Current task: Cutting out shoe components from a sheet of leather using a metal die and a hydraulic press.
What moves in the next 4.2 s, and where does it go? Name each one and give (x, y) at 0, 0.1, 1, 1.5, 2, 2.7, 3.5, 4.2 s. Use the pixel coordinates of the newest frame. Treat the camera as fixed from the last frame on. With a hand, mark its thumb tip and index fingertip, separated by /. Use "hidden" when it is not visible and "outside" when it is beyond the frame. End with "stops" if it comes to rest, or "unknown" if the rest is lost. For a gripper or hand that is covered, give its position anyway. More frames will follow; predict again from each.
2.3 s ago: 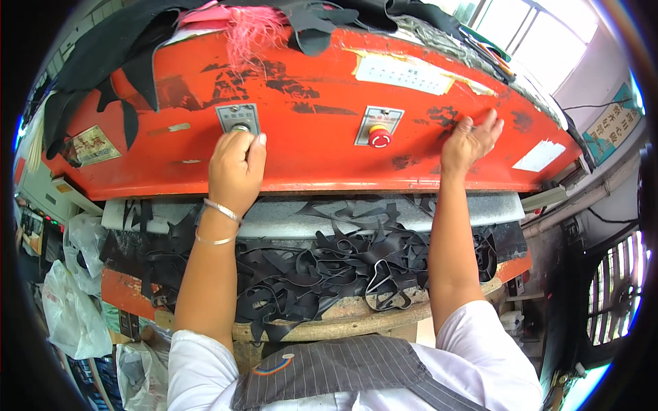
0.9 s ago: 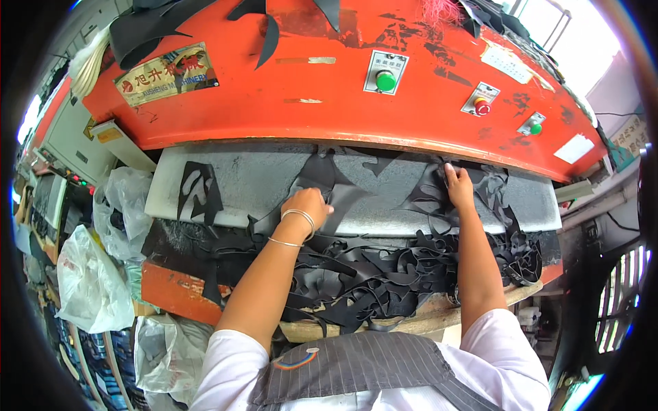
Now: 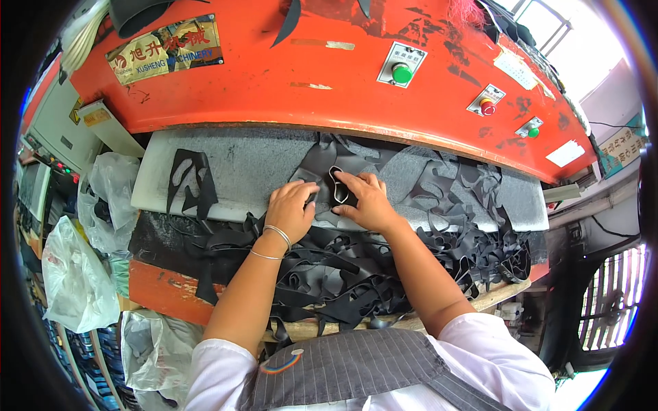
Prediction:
small metal cutting die: (340, 187) (340, 188) (328, 183) (337, 180) hidden hidden (346, 224) (345, 170)
black leather sheet: (386, 170) (386, 170) (392, 165) (392, 165) (392, 165) (392, 166) (393, 168) (396, 154)
sliding press table with white cutting board: (339, 226) (339, 226) (339, 226) (339, 226) (339, 226) (347, 240) (349, 222) (349, 222)
left hand: (312, 205)/(314, 188) (311, 205)/(314, 183) (311, 203)/(309, 179) (309, 197)/(307, 183) (418, 155)/(411, 156) (332, 330)/(321, 333) (310, 214)/(307, 207) (331, 196)/(326, 177)
right hand: (336, 211)/(340, 172) (337, 215)/(338, 178) (340, 199)/(343, 182) (340, 202)/(336, 172) (554, 151)/(557, 159) (494, 214)/(500, 194) (354, 235)/(346, 213) (354, 185)/(349, 157)

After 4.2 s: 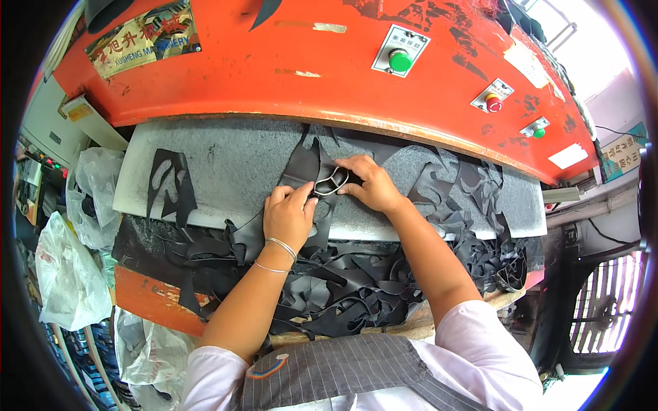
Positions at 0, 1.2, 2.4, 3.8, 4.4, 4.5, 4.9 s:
small metal cutting die: (331, 182) hidden (382, 248) (314, 182) (314, 185) stops
black leather sheet: (391, 159) (435, 204) stops
sliding press table with white cutting board: (334, 234) (347, 256) (337, 233) (337, 233) (337, 233) (337, 233) (345, 227)
small black cut leather pieces: hidden hidden (332, 266) (286, 199) (338, 304) (312, 339) (309, 336)
left hand: (317, 205)/(312, 184) (329, 349)/(319, 347) (336, 280)/(333, 259) (316, 199)/(312, 189) (351, 306)/(333, 302) (331, 340)/(315, 336) (320, 334)/(307, 336)
right hand: (342, 193)/(338, 163) (516, 208)/(523, 191) (379, 265)/(384, 232) (530, 147)/(532, 141) (567, 165)/(560, 164) (567, 168)/(565, 164) (314, 202)/(317, 172)

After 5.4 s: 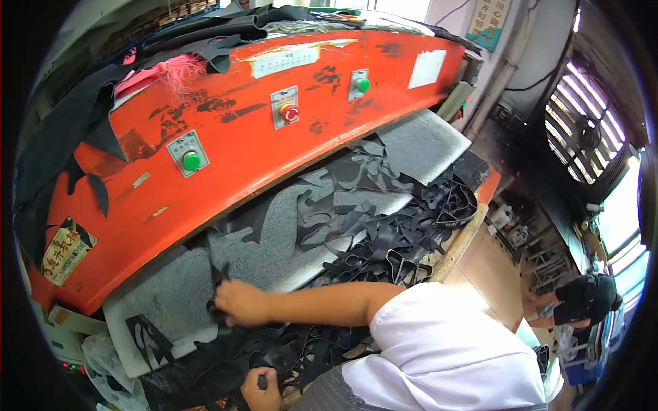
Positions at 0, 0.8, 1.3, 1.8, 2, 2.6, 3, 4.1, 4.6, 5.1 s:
small metal cutting die: (214, 306) (324, 352) (395, 357) (395, 357) (395, 357) hidden hidden hidden hidden hidden
black leather sheet: (319, 200) (319, 200) (319, 200) (319, 200) (306, 219) (343, 198) (338, 195) (348, 177) (345, 178) (361, 172)
sliding press table with white cutting board: (314, 277) (325, 285) stops
small black cut leather pieces: (262, 381) (287, 409) outside hidden hidden hidden hidden hidden hidden hidden
left hand: (272, 371)/(270, 371) (276, 405)/(274, 399) outside outside (329, 409)/outside (335, 341)/(325, 349) (230, 265)/(222, 274) (192, 307)/(168, 304) (402, 171)/(386, 162) (345, 146)/(332, 152)
right hand: (232, 326)/(224, 309) (344, 356)/(326, 348) outside (366, 164)/(360, 160) (379, 167)/(374, 164) (426, 164)/(421, 151) (367, 220)/(356, 199) (463, 224)/(460, 198) (476, 225)/(466, 205) (478, 221)/(468, 205)

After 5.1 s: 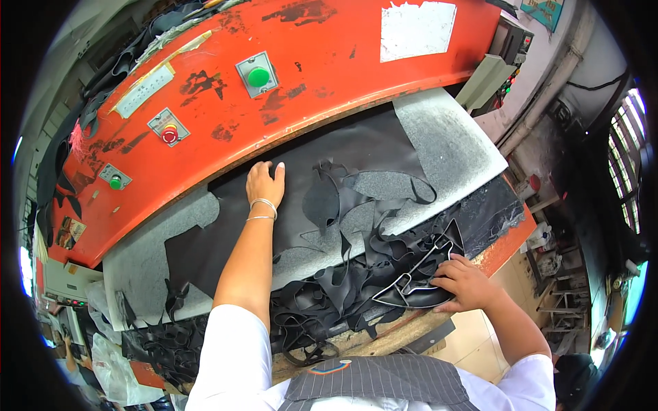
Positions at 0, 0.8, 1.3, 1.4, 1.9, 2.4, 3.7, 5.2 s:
large arched metal cutting die: (422, 275) (484, 299) (205, 284) (202, 277) (190, 263) (177, 272) (208, 253) (211, 252)
left hand: (287, 163)/(274, 167) (244, 244)/(233, 223) (196, 305)/(188, 292) (194, 306)/(187, 297) (182, 288)/(183, 282) (184, 264)/(178, 257) (183, 267)/(177, 255) (179, 274)/(167, 256)
right hand: (435, 310)/(433, 282) (516, 309)/(518, 305) (253, 320)/(250, 286) (236, 305)/(236, 280) (211, 291)/(210, 267) (182, 269)/(174, 259) (231, 245)/(241, 242) (249, 287)/(245, 253)

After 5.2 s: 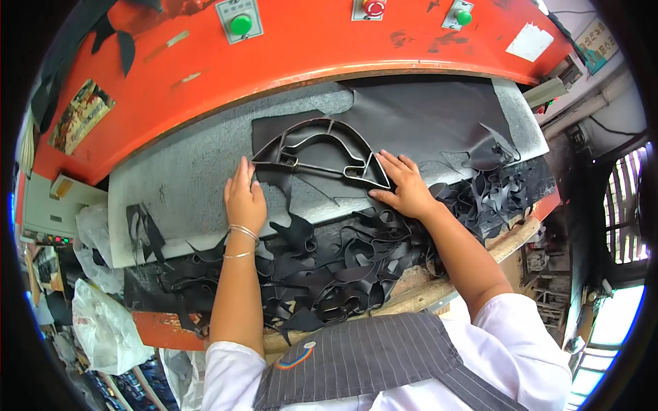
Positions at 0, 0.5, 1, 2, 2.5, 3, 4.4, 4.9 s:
large arched metal cutting die: (321, 153) (314, 155) (318, 159) (358, 192) (388, 218) (306, 169) (545, 168) (513, 184)
sliding press table with white cutting board: (329, 221) (329, 221) (329, 221) (329, 221) (333, 204) (347, 201) stops
left hand: (252, 185)/(240, 158) (249, 188)/(236, 158) (254, 193)/(239, 161) (364, 322)/(355, 326) (368, 333)/(363, 325) (306, 216)/(301, 196) (545, 212)/(536, 193) (487, 211)/(487, 212)
right hand: (374, 197)/(379, 155) (373, 198)/(371, 159) (376, 200)/(377, 162) (452, 261)/(469, 235) (392, 323)/(391, 312) (329, 202)/(334, 184) (547, 236)/(539, 185) (516, 254)/(510, 229)

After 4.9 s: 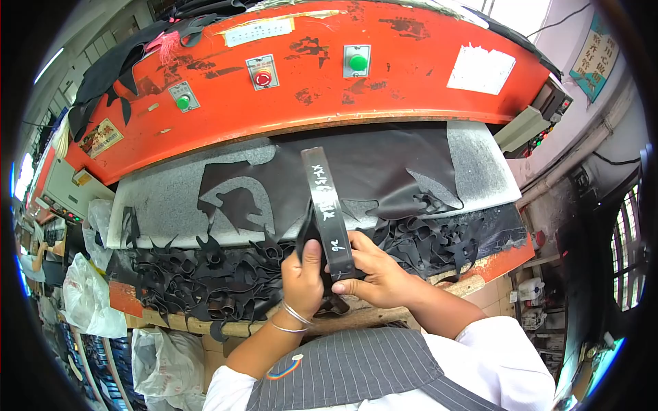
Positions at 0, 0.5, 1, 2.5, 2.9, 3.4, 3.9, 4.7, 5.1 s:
large arched metal cutting die: (327, 218) (303, 171) (294, 182) hidden hidden (304, 198) (306, 187) (335, 164) (338, 162)
sliding press table with white cutting board: (319, 236) (319, 236) (319, 236) (319, 236) (309, 250) (314, 245) (315, 236) stops
left hand: (304, 241)/(327, 249) (169, 251)/(151, 247) (278, 210)/(271, 197) (153, 179)/(156, 192) (286, 327)/(281, 325) (292, 320)/(287, 320) (291, 221)/(290, 208) (285, 187)/(281, 178) (284, 181)/(281, 177)
right hand: (335, 296)/(327, 266) (314, 213)/(304, 196) (318, 213)/(310, 186) (388, 146)/(397, 143) (364, 331)/(365, 313) (368, 324)/(368, 308) (276, 198)/(275, 194) (361, 154)/(364, 152) (373, 179)/(377, 156)

